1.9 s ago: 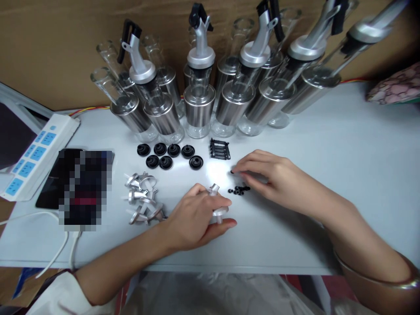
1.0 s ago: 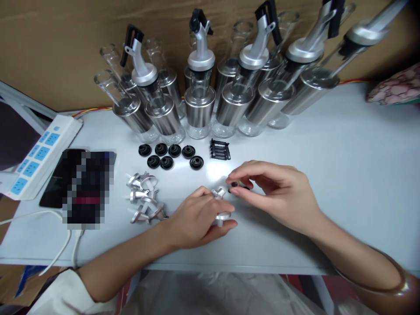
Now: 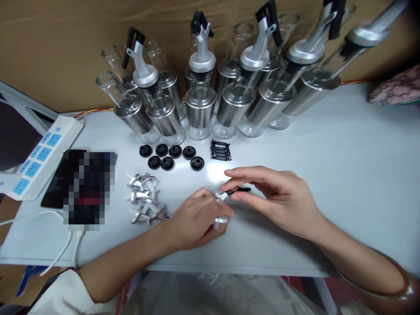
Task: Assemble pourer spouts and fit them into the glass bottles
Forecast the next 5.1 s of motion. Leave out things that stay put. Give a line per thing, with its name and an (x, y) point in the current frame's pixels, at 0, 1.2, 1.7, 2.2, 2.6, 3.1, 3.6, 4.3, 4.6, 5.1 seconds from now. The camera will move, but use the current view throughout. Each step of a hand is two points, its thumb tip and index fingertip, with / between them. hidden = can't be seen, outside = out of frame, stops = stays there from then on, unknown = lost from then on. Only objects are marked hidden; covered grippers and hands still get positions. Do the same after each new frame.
silver pourer spout: (221, 213) (224, 216) (219, 207) (220, 208) (219, 204) (231, 185) (235, 180) (251, 190) (253, 202) (255, 197)
small black spout tip: (229, 192) (232, 196) (229, 187) (229, 190) (230, 188) (251, 173) (253, 166) (250, 174) (249, 177) (253, 171)
black ribbed stopper: (167, 163) (167, 163) (167, 163) (167, 163) (167, 163) (168, 163) (168, 162) (214, 186) (215, 188) (221, 189)
left hand: (226, 216)/(230, 222) (230, 225)/(233, 227) (227, 220)/(230, 215) (227, 221)/(231, 218) (228, 217)/(236, 207) (180, 167)/(186, 163) (162, 165)/(167, 158) (201, 195)/(194, 201) (204, 198)/(197, 205) (211, 197)/(229, 196)
right hand: (231, 193)/(220, 176) (227, 199)/(219, 180) (230, 185)/(223, 185) (227, 190)/(225, 191) (230, 187)/(228, 187) (249, 173)/(249, 172) (250, 169)/(251, 168) (247, 165)/(243, 174) (247, 171)/(245, 180) (254, 166)/(250, 175)

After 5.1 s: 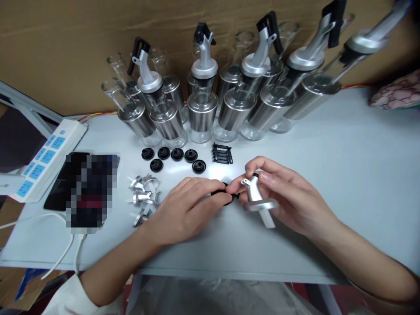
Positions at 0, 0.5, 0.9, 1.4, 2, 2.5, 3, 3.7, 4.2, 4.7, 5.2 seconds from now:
silver pourer spout: (259, 201) (258, 178) (242, 180) (235, 184) (235, 197) (232, 194) (224, 190) (225, 186) (222, 188) (225, 187) (223, 201)
black ribbed stopper: (224, 193) (221, 189) (219, 185) (219, 185) (222, 198) (220, 196) (215, 195) (224, 195) (223, 197) (225, 196) (223, 211)
left hand: (213, 201)/(232, 200) (217, 195)/(223, 183) (217, 191)/(218, 182) (218, 193)/(219, 182) (225, 209)/(224, 197) (228, 211)/(224, 195) (227, 207)/(207, 198) (219, 199)/(217, 193) (221, 204)/(208, 193) (225, 203)/(220, 187) (218, 222)/(218, 207)
right hand: (257, 171)/(252, 179) (258, 154)/(261, 164) (255, 169)/(269, 172) (237, 188)/(241, 177) (234, 204)/(236, 196) (231, 197)/(230, 194) (229, 202)/(221, 186) (228, 197)/(220, 184) (229, 203)/(220, 192) (231, 201)/(221, 189) (234, 222)/(222, 207)

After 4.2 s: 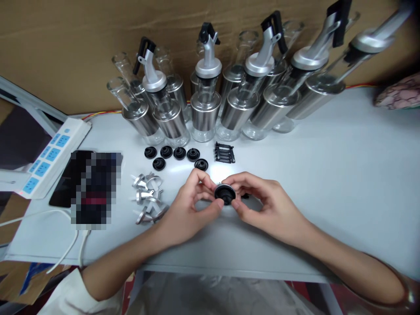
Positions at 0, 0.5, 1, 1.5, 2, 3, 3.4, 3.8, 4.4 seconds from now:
silver pourer spout: (224, 186) (227, 186) (225, 200) (225, 205) (225, 193) (226, 184) (224, 184) stops
black ribbed stopper: (225, 195) (227, 194) (225, 209) (225, 214) (226, 201) (229, 194) (225, 196) stops
left hand: (223, 202)/(210, 191) (227, 201)/(223, 185) (220, 220)/(220, 205) (218, 227)/(210, 213) (221, 209)/(217, 186) (223, 200)/(224, 187) (225, 202)/(230, 188) (225, 202)/(235, 185) (223, 200)/(234, 188)
right hand: (231, 201)/(223, 191) (233, 199)/(224, 188) (236, 220)/(224, 206) (238, 224)/(219, 217) (232, 208)/(226, 199) (237, 205)/(228, 186) (230, 193)/(228, 188) (231, 192)/(229, 190) (250, 168)/(241, 169)

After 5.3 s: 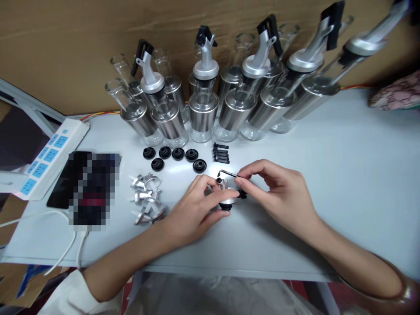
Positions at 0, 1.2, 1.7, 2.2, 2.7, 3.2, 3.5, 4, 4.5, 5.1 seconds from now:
silver pourer spout: (226, 194) (222, 187) (229, 192) (225, 189) (225, 192) (227, 191) (226, 191) (222, 184) (223, 180) (227, 196)
small black spout tip: (219, 181) (213, 172) (222, 175) (214, 176) hidden hidden hidden hidden (209, 171) hidden
black ribbed stopper: (226, 207) (222, 201) (229, 209) (225, 206) (225, 207) (225, 204) (226, 206) (222, 198) (230, 190) (234, 204)
black flip lever: (228, 173) (230, 175) (231, 174) (223, 173) (223, 176) (227, 173) (224, 175) (220, 168) (214, 166) (217, 181)
left hand: (228, 211)/(238, 196) (227, 208)/(234, 190) (231, 214)/(237, 197) (228, 214)/(237, 193) (229, 215)/(237, 194) (229, 213)/(236, 194) (232, 215)/(237, 193) (224, 201)/(227, 184) (209, 185)/(204, 161) (210, 186)/(206, 181)
right hand: (238, 179)/(240, 182) (240, 184)/(242, 188) (242, 183)/(244, 187) (227, 207)/(225, 179) (227, 202)/(223, 186) (230, 200)/(224, 182) (232, 198)/(232, 197) (224, 204)/(229, 188) (232, 192)/(227, 178) (229, 216)/(216, 196)

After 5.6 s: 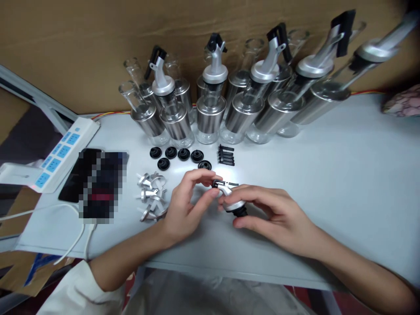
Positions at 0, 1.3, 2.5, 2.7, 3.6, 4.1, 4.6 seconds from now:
silver pourer spout: (232, 199) (238, 183) (269, 160) (266, 159) (238, 178) (236, 184) (237, 193)
black ribbed stopper: (240, 211) (246, 197) (266, 174) (264, 174) (233, 190) (233, 196) (233, 205)
black flip lever: (224, 183) (241, 170) (289, 140) (284, 139) (249, 158) (244, 165) (244, 174)
glass bottle with steel sleeve: (148, 120) (148, 120) (217, 245) (219, 243) (220, 236) (218, 243) (219, 249)
left hand: (215, 191)/(215, 177) (179, 155)/(172, 146) (240, 206)/(237, 195) (243, 207)/(228, 175) (249, 245)/(232, 171) (246, 222)/(227, 184) (248, 228)/(227, 196)
right hand: (232, 224)/(224, 208) (242, 202)/(231, 194) (270, 180)/(277, 159) (271, 180)/(281, 152) (240, 206)/(239, 179) (240, 205)/(237, 186) (240, 212)/(239, 198)

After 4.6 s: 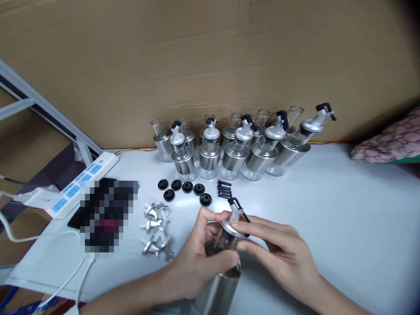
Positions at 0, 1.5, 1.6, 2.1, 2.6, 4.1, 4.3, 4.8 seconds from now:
silver pourer spout: (234, 223) (153, 136) stops
black ribbed stopper: (230, 234) (156, 144) stops
black flip lever: (238, 206) (148, 126) stops
glass bottle with steel sleeve: (219, 280) (163, 159) stops
silver pourer spout: hidden hidden (161, 214) (165, 214) (219, 226) (225, 229) (222, 232) (221, 228)
left hand: (241, 252)/(224, 225) (157, 182)/(152, 178) (161, 198)/(157, 199) (169, 210)/(164, 211) (215, 224)/(214, 227) (222, 248)/(228, 232) (221, 244)/(231, 233) (223, 245)/(235, 224)
right hand: (236, 240)/(230, 223) (254, 222)/(250, 204) (252, 222)/(246, 206) (251, 219)/(242, 209) (227, 231)/(223, 227) (227, 236)/(223, 229) (228, 236)/(222, 231) (229, 233)/(228, 232)

